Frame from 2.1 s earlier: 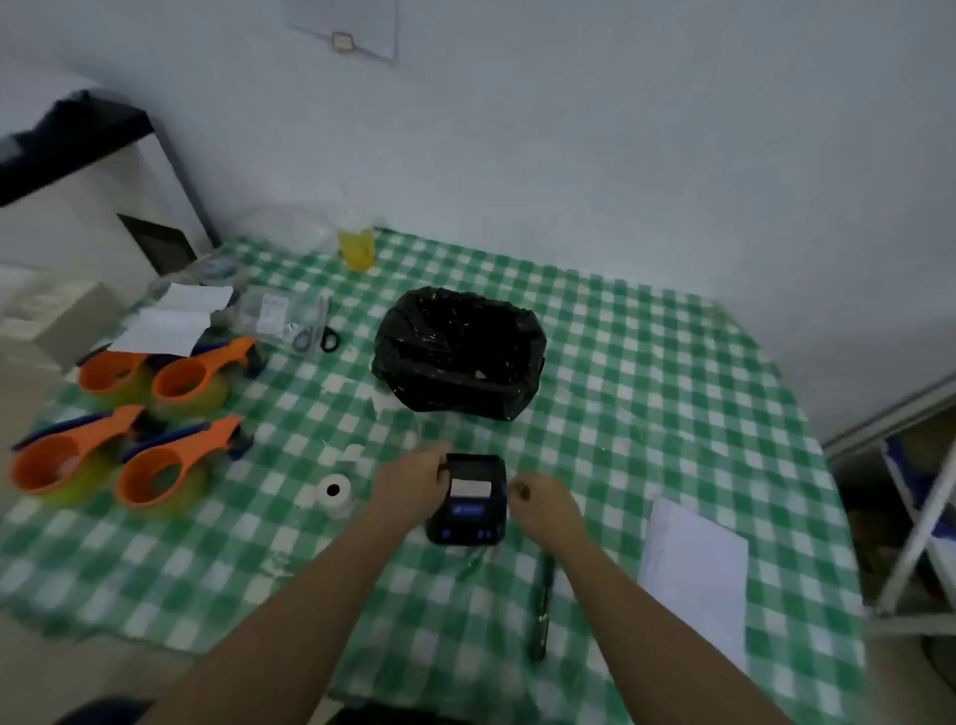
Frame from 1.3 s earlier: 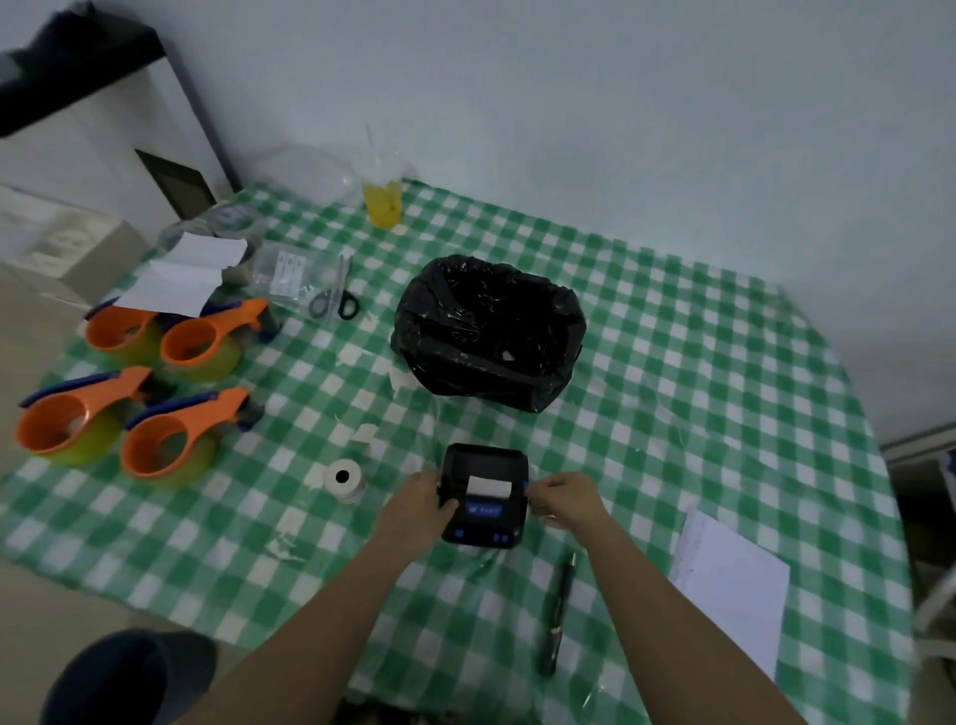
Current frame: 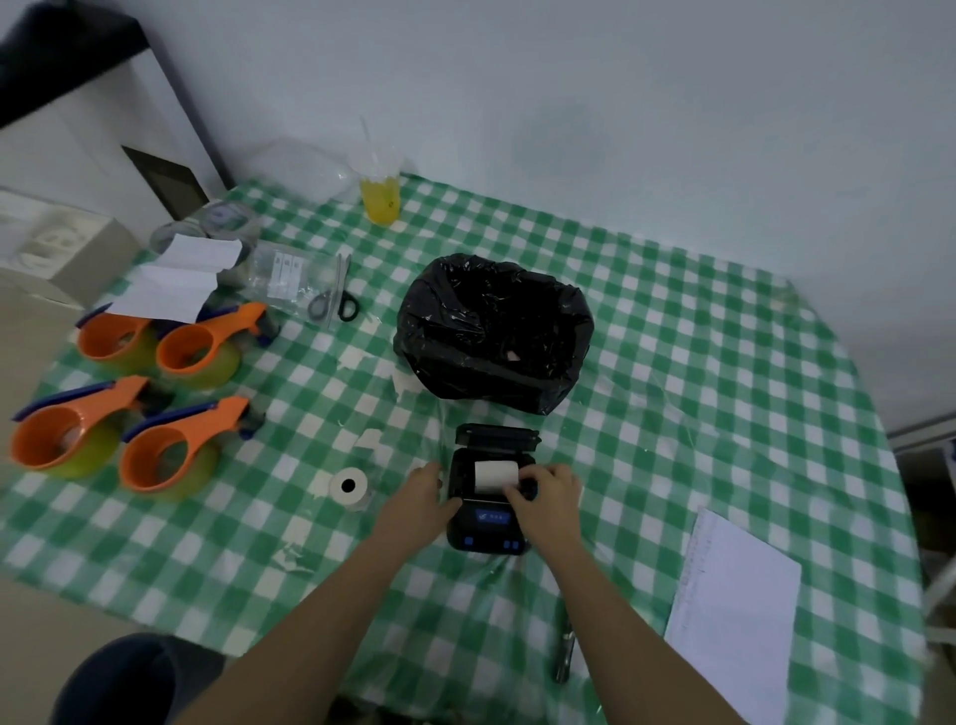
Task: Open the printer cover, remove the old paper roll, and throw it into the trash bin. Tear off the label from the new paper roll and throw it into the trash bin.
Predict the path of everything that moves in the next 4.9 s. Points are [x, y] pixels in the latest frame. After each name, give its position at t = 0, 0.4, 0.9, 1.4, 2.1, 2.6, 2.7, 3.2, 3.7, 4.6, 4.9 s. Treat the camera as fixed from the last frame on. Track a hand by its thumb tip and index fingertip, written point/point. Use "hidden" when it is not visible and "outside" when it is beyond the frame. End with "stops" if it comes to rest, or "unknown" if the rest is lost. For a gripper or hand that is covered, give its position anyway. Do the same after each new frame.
old white paper roll: [496, 477] [521, 437] [506, 322] [518, 339] stops
new white paper roll: [351, 489] [351, 489] hidden hidden [457, 428] [505, 428] [509, 432] [514, 440] [521, 447] [530, 434] [529, 437]
red-bordered white label: hidden hidden hidden hidden [455, 435] [508, 425] [514, 428] [516, 428] [523, 424] [530, 411] [527, 413]
left hand: [460, 497]/[441, 463] [444, 444]/[445, 426] [417, 421]/[418, 403] [348, 508]/[367, 466] [440, 435]/[449, 398] [487, 418]/[488, 379] [488, 414]/[491, 378] [503, 433]/[511, 420] [516, 431]/[510, 428] [517, 415]/[506, 420] [515, 418]/[507, 417]
right hand: [508, 486]/[518, 479] [531, 452]/[531, 454] [514, 336]/[531, 318] [463, 447]/[454, 434] [477, 434]/[467, 404] [517, 444]/[517, 409] [525, 444]/[523, 411] [536, 431]/[529, 418] [546, 419]/[534, 420] [549, 401]/[535, 408] [546, 406]/[532, 412]

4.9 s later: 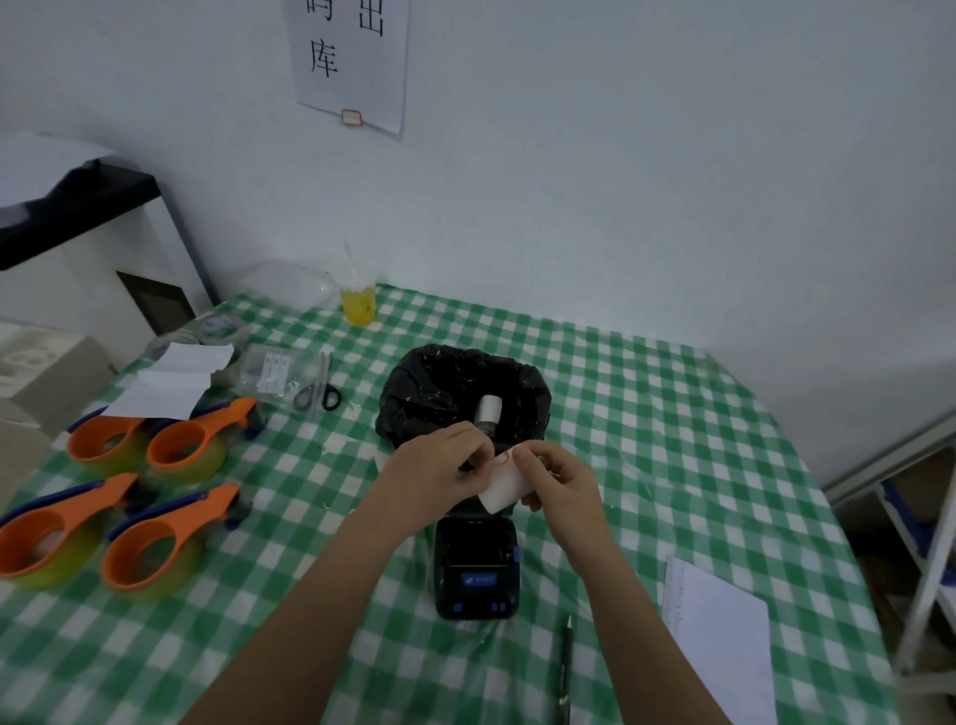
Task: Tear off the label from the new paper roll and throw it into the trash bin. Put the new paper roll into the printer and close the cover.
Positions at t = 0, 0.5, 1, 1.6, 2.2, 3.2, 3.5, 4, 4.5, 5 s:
new white paper roll: [505, 483] [506, 482] [499, 476] [489, 484] [503, 465] [547, 412] [550, 410] [544, 432] [493, 527] [476, 540]
red-bordered white label: [502, 457] [507, 457] [497, 453] [483, 454] [464, 411] [497, 394] [496, 401] stops
left hand: [492, 460]/[485, 463] [505, 467]/[505, 464] [492, 446]/[491, 454] [474, 439]/[476, 450] [457, 401]/[460, 409] [485, 384]/[498, 376] [502, 386]/[502, 383] [535, 414]/[538, 407] [492, 537]/[486, 508] [441, 537]/[443, 521]
right hand: [516, 450]/[505, 457] [520, 453]/[508, 454] [513, 458]/[503, 450] [505, 477]/[496, 457] [516, 467]/[512, 444] [557, 416]/[562, 401] [559, 416]/[564, 398] [561, 434]/[562, 420] [503, 539]/[501, 514] [490, 550]/[487, 525]

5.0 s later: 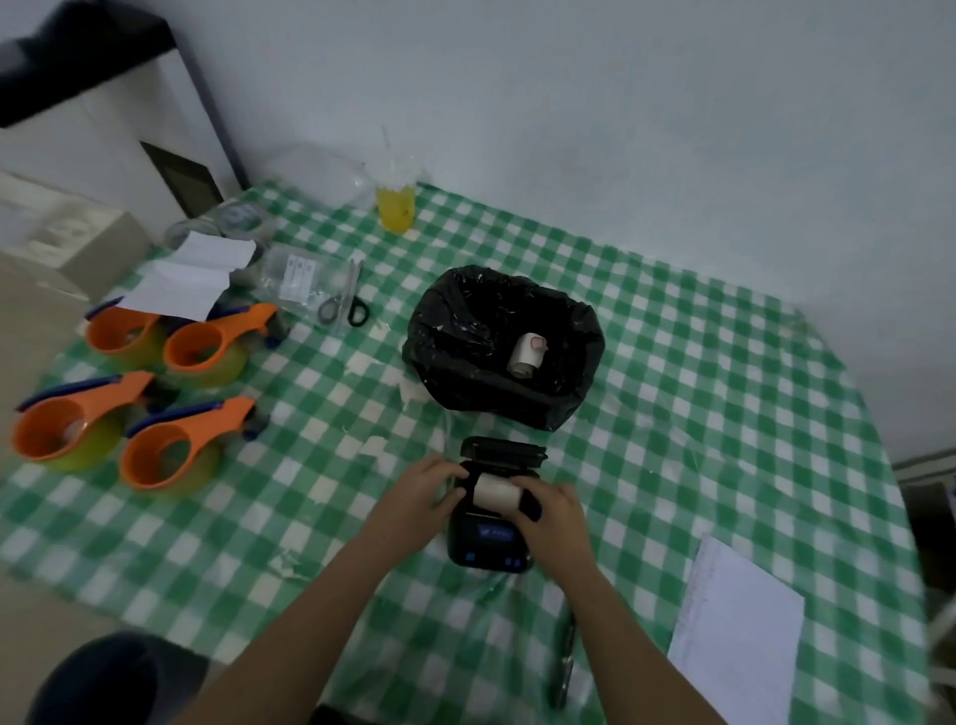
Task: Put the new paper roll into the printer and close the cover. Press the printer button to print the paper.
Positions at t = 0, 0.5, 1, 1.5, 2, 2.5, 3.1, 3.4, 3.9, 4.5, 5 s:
new white paper roll: [497, 495] [497, 494] [500, 494] [498, 502] [502, 515] stops
left hand: [460, 489]/[464, 471] [453, 478]/[463, 462] [460, 452]/[478, 419] [461, 481]/[482, 455] [446, 533]/[470, 505] [473, 491]/[459, 466] [470, 490]/[459, 470] [462, 551]/[449, 504] [469, 553]/[463, 511] stops
right hand: [511, 506]/[511, 478] [513, 512]/[513, 500] [510, 506]/[506, 507] [509, 517]/[509, 512] [536, 495]/[545, 507] [531, 502]/[551, 512] [534, 506]/[544, 523] [547, 558]/[539, 555] [547, 574]/[538, 567] [543, 577]/[534, 577] [542, 582]/[531, 581]

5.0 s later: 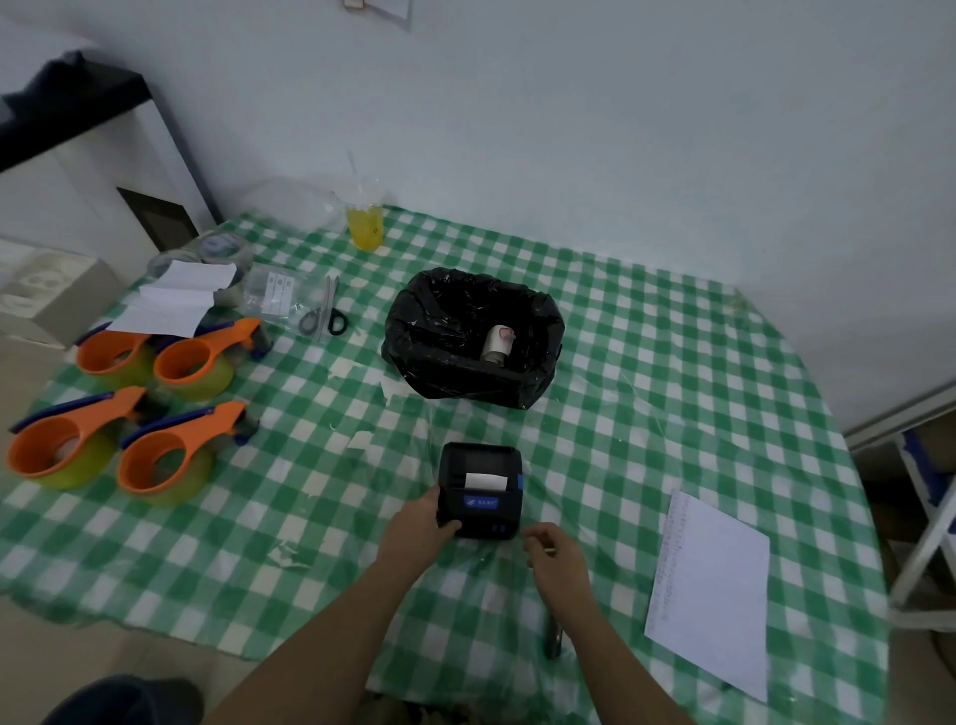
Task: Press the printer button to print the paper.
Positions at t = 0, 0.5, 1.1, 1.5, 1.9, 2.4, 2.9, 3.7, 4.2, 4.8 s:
left hand: [458, 522]/[450, 489] [458, 523]/[451, 487] [457, 523]/[451, 487] [457, 522]/[450, 488] [457, 523]/[450, 487] [457, 523]/[449, 488] [457, 523]/[448, 485] [439, 515]/[421, 484] [406, 518]/[404, 499] [402, 511]/[405, 496]
right hand: [528, 540]/[517, 537] [528, 541]/[516, 538] [527, 540]/[518, 538] [529, 538]/[517, 536] [528, 536]/[518, 534] [528, 538]/[517, 535] [528, 536]/[516, 533] [522, 540]/[514, 538] [502, 534]/[505, 510] [502, 526]/[504, 512]

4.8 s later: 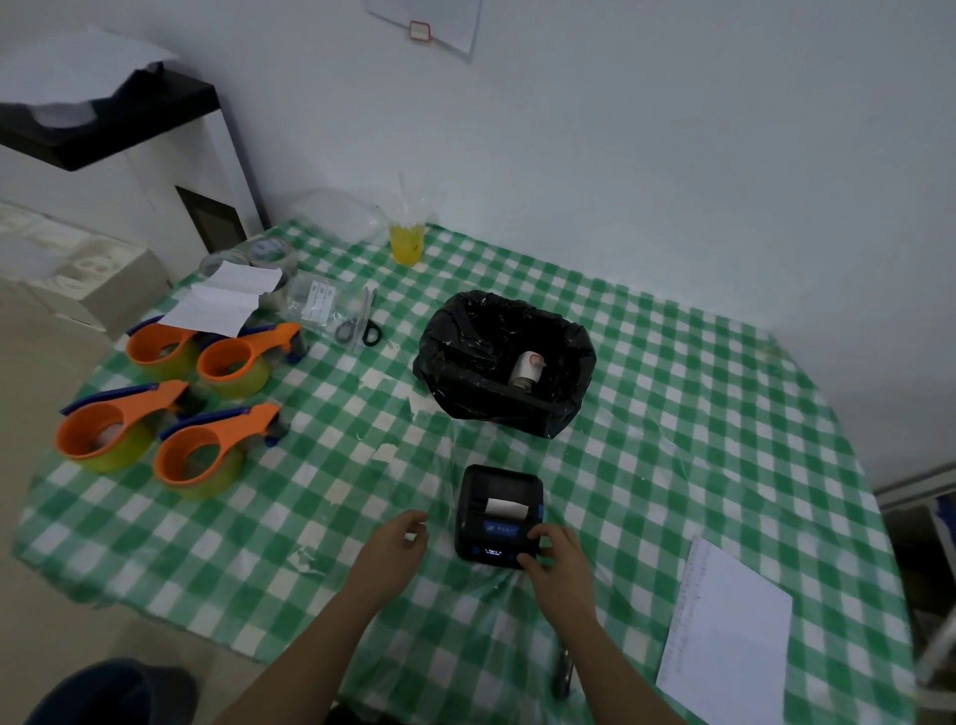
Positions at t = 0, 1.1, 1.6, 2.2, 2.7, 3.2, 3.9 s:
left hand: [422, 530]/[425, 515] [429, 523]/[433, 513] [431, 527]/[437, 515] [423, 538]/[425, 529] [427, 537]/[428, 537] [431, 530]/[431, 533] [439, 514]/[436, 521]
right hand: [520, 556]/[524, 542] [543, 546]/[535, 539] [548, 553]/[541, 549] [565, 577]/[558, 574] [569, 578]/[562, 573] [570, 569]/[563, 564] [570, 554]/[564, 546]

